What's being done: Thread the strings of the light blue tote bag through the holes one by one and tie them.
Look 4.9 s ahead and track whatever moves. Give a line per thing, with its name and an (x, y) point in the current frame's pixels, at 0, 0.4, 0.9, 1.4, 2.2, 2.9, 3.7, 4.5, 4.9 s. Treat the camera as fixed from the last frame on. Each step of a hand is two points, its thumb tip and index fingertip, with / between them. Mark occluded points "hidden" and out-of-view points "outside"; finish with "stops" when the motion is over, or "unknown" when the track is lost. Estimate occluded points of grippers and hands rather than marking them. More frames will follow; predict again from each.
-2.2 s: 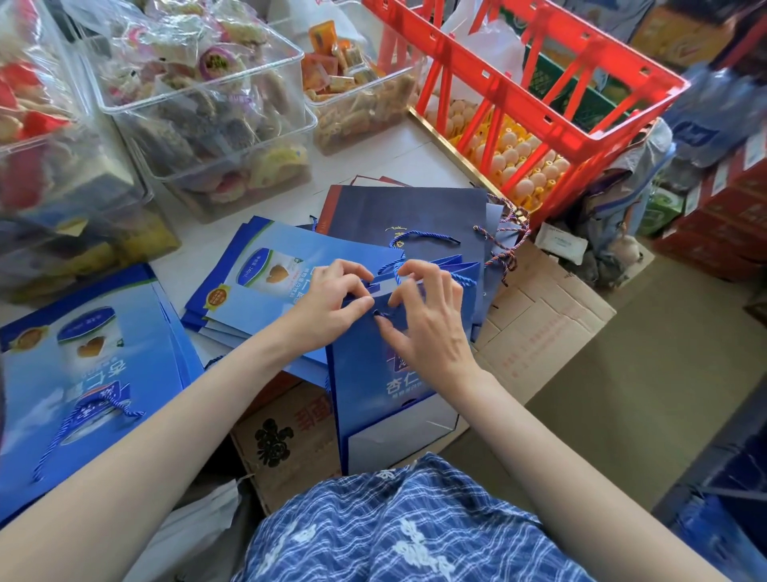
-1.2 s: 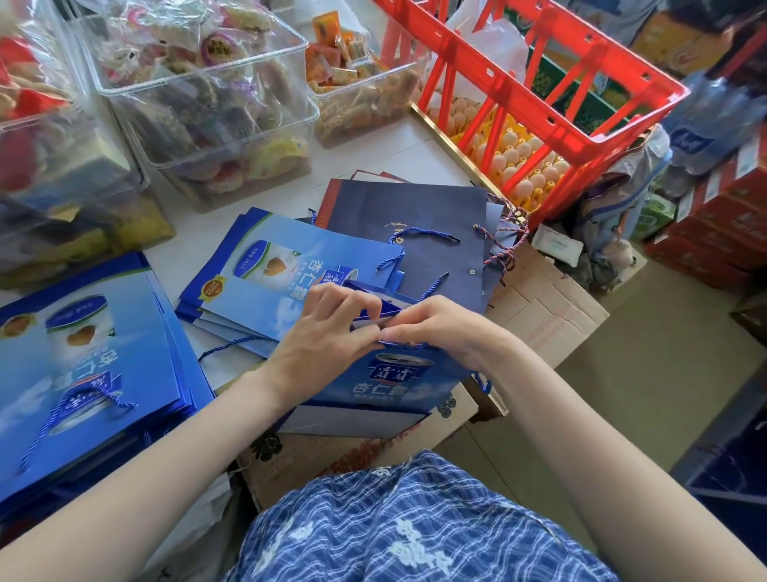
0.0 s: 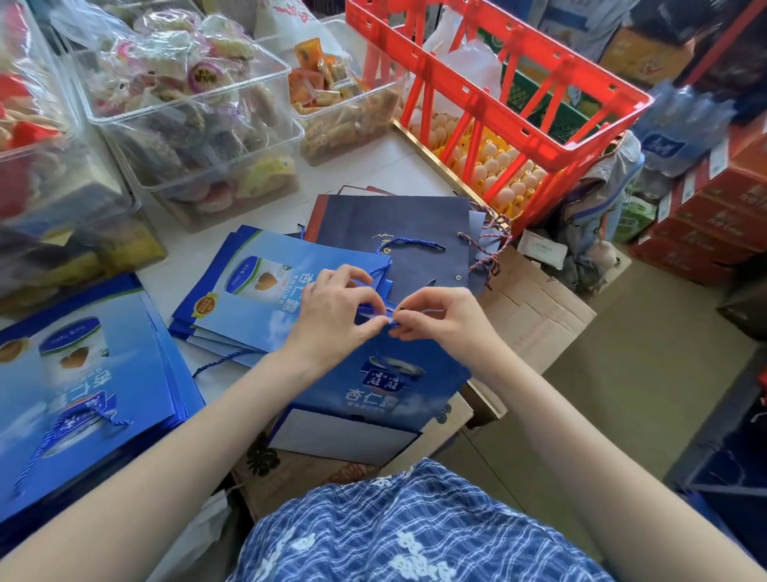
light blue paper tote bag with rope handles: (372, 386) (368, 391) (373, 399) (354, 394) (340, 404) (344, 403) (344, 403) (346, 404) (363, 402)
left hand: (390, 314)/(377, 315) (347, 299)/(348, 332) (355, 338)/(336, 341) (322, 328)/(317, 329) (321, 327)/(318, 327) (325, 321)/(314, 307) (333, 337)/(322, 323) (329, 341)/(317, 344) (353, 342)/(348, 344)
right hand: (398, 315)/(398, 317) (370, 322)/(364, 322) (353, 355)/(348, 350) (331, 340)/(328, 337) (326, 328)/(320, 321) (341, 325)/(329, 324) (337, 328)/(332, 325) (336, 324)/(338, 315) (358, 316)/(355, 309)

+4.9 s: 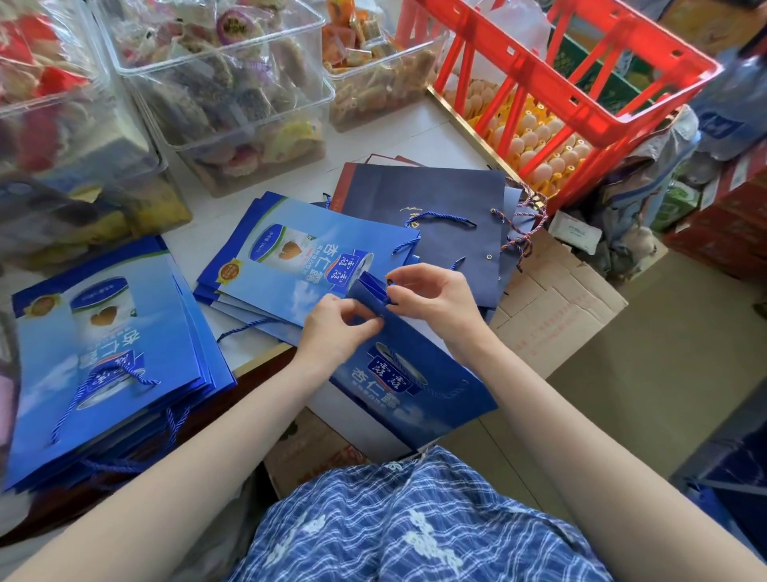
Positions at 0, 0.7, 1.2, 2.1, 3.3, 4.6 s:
light blue paper tote bag with rope handles: (389, 378) (390, 370) (428, 360) (443, 357) stops
left hand: (381, 317)/(376, 319) (351, 330)/(340, 340) (395, 324)/(389, 301) (394, 305)/(394, 297) (401, 299)/(404, 296) (395, 294)/(394, 312)
right hand: (389, 291)/(387, 282) (421, 307)/(412, 300) (441, 306)/(423, 312) (417, 299)/(414, 300) (415, 305)/(399, 301) (425, 311)/(426, 289)

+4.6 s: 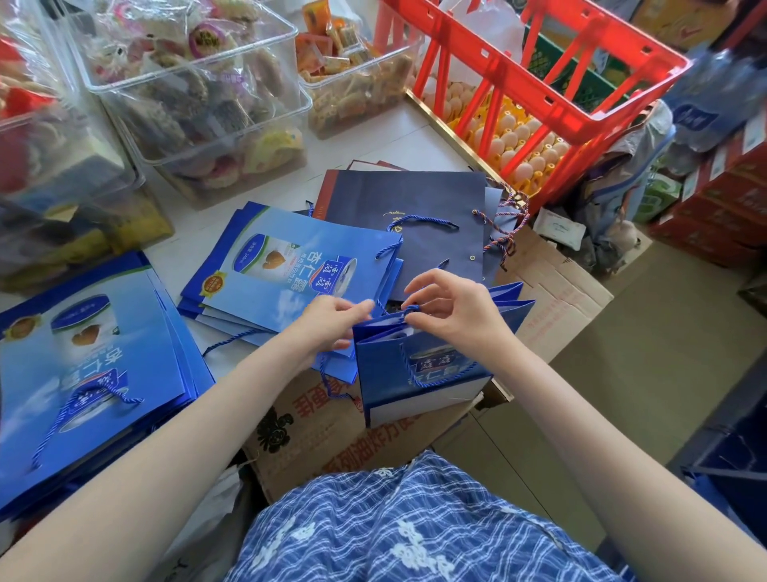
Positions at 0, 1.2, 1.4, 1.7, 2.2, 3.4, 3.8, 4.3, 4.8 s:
light blue paper tote bag with rope handles: (429, 360) (426, 368) (417, 372) (405, 369) (418, 365) (409, 403) (419, 396) (383, 442) (428, 462)
left hand: (377, 300)/(377, 318) (345, 301)/(353, 308) (338, 308)/(348, 316) (342, 302)/(348, 314) (407, 313)/(413, 289) (394, 322)/(395, 314) (369, 328)/(378, 328) (377, 453)/(371, 468) (404, 522)/(413, 471)
right hand: (407, 316)/(407, 294) (418, 345)/(420, 319) (411, 357)/(414, 306) (417, 363)/(425, 313) (447, 318)/(436, 311) (411, 333)/(406, 329) (420, 321)/(447, 350) (419, 469)/(407, 427) (445, 524)/(457, 499)

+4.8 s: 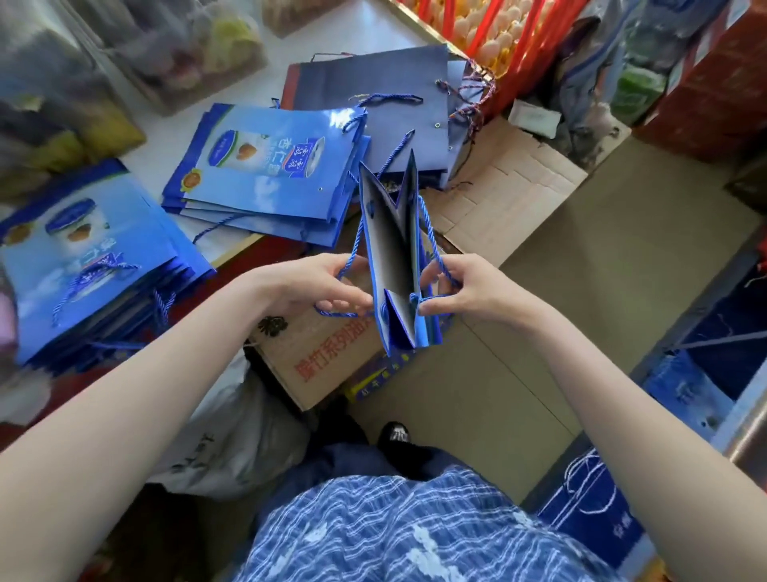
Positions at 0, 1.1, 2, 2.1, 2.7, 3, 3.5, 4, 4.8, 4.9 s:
light blue paper tote bag with rope handles: (395, 264) (415, 345) (342, 140) (317, 149) (226, 124) (219, 192) (192, 125) (176, 175) (146, 189) (102, 211)
left hand: (377, 309)/(386, 281) (416, 250)/(417, 232) (191, 206)/(255, 195) (188, 212)/(236, 192) (207, 214)/(189, 162) (222, 252)/(204, 245) (209, 233)/(183, 191) (150, 199)/(181, 208) (122, 278)/(102, 246) (63, 303)/(49, 284)
right hand: (414, 311)/(423, 292) (484, 231)/(475, 219) (450, 89)/(443, 25) (452, 104)/(417, 46) (324, 139)/(331, 100) (289, 219)/(301, 210) (274, 183)/(282, 159) (240, 159)/(246, 160) (214, 193)/(233, 140) (170, 215)/(197, 166)

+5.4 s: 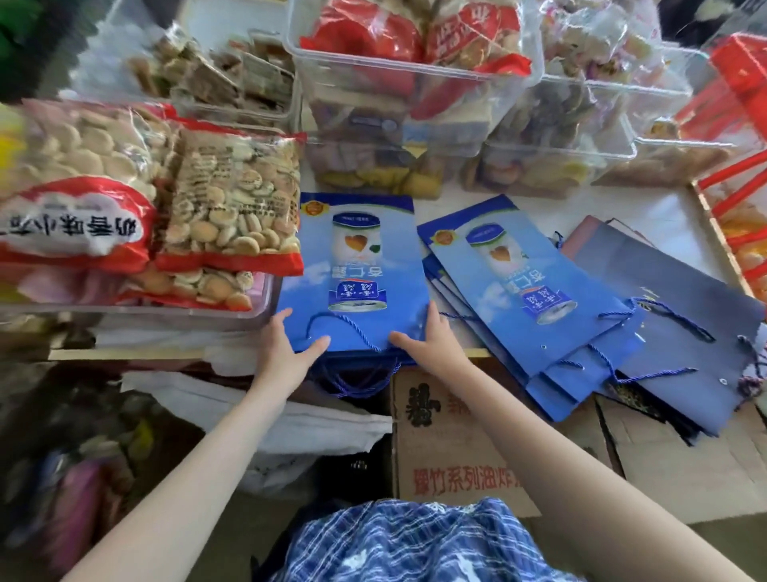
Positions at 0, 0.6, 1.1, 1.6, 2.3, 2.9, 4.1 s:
light blue paper tote bag with rope handles: (356, 274) (356, 272) (358, 275) (378, 279) stops
light blue paper tote bag with rope handles: (521, 276) (521, 276) (521, 276) (521, 276) (555, 298) (572, 284) (593, 411)
left hand: (326, 336)/(291, 308) (319, 330)/(324, 343) (309, 340)/(296, 316) (463, 361)/(463, 342) (547, 375)/(531, 345) (533, 288)/(564, 266) (659, 359)/(649, 355)
right hand: (386, 329)/(428, 299) (392, 344)/(432, 299) (393, 335)/(430, 298) (584, 370)/(590, 349) (608, 370)/(617, 373) (661, 356)/(679, 356) (703, 371)/(697, 372)

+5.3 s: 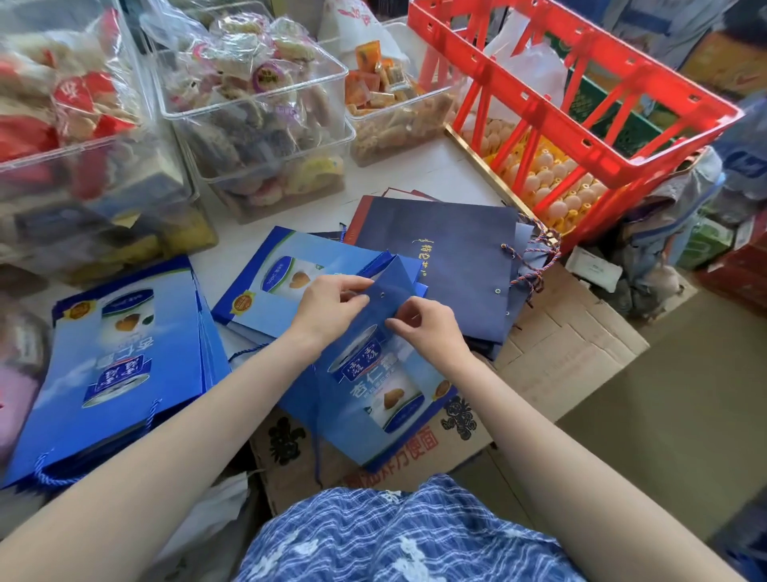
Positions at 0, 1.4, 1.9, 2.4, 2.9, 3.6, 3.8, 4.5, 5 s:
light blue paper tote bag with rope handles: (372, 370) (368, 375) (372, 380) (377, 383) (373, 387) (373, 397) (373, 400) (378, 388) (446, 403)
left hand: (362, 295)/(370, 279) (355, 305)/(363, 291) (352, 306)/(362, 292) (364, 308)/(375, 295) (370, 315)/(380, 299) (397, 337)/(397, 343) (398, 337)/(400, 338) (361, 299)/(368, 296) (438, 347)/(426, 346)
right hand: (386, 322)/(397, 324) (475, 270)/(470, 266) (410, 308)/(413, 306) (394, 311)/(394, 308) (394, 321)/(398, 323) (391, 353)/(408, 333) (396, 356)/(412, 336) (439, 333)/(435, 325) (437, 363)/(464, 321)

